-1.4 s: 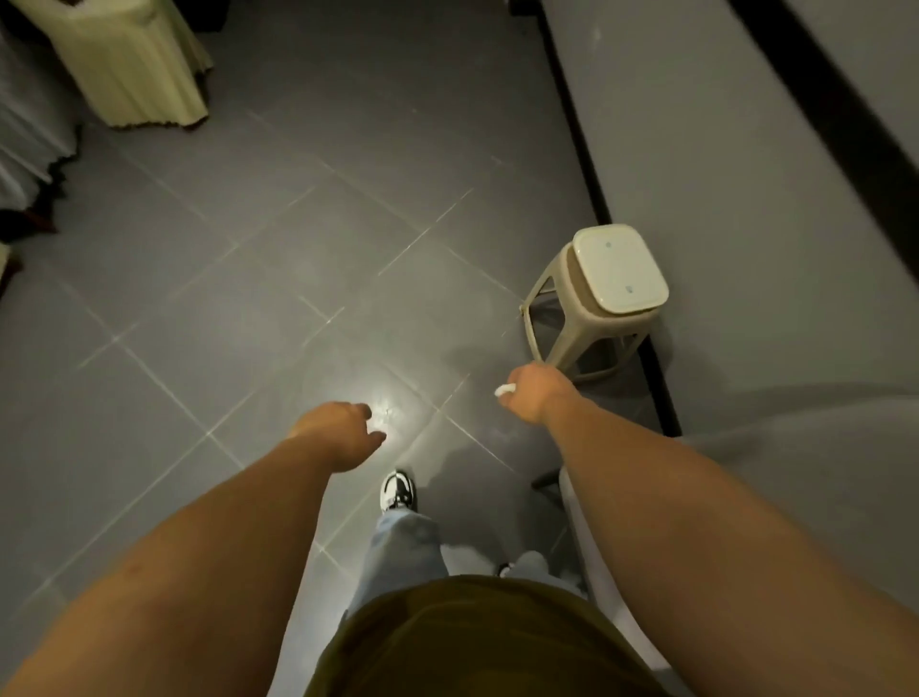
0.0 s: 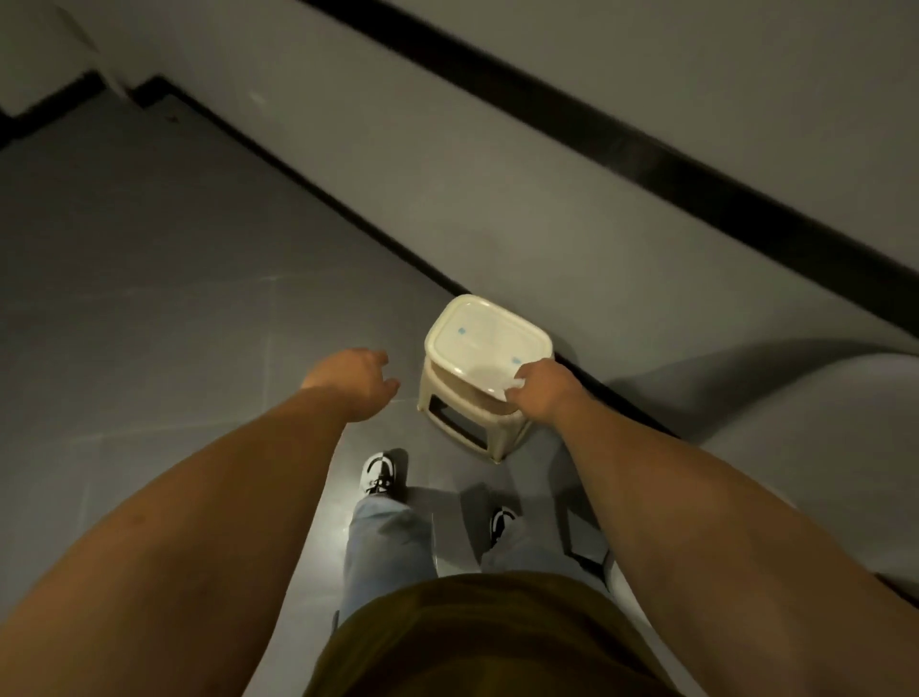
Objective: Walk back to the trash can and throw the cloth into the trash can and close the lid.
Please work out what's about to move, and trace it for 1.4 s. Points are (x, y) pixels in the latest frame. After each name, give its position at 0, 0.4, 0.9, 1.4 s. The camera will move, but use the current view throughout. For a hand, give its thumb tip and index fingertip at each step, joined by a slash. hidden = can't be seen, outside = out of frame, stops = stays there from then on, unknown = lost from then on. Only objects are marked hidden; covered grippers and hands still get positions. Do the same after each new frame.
small white cloth: (517, 384) (518, 395) (481, 400) (507, 359)
left hand: (399, 376)/(384, 353) (408, 336)/(408, 329) (413, 339)/(414, 328) (439, 323)/(443, 307)
right hand: (508, 389)/(521, 382) (511, 391)/(521, 404) (474, 397)/(485, 408) (510, 354)/(509, 354)

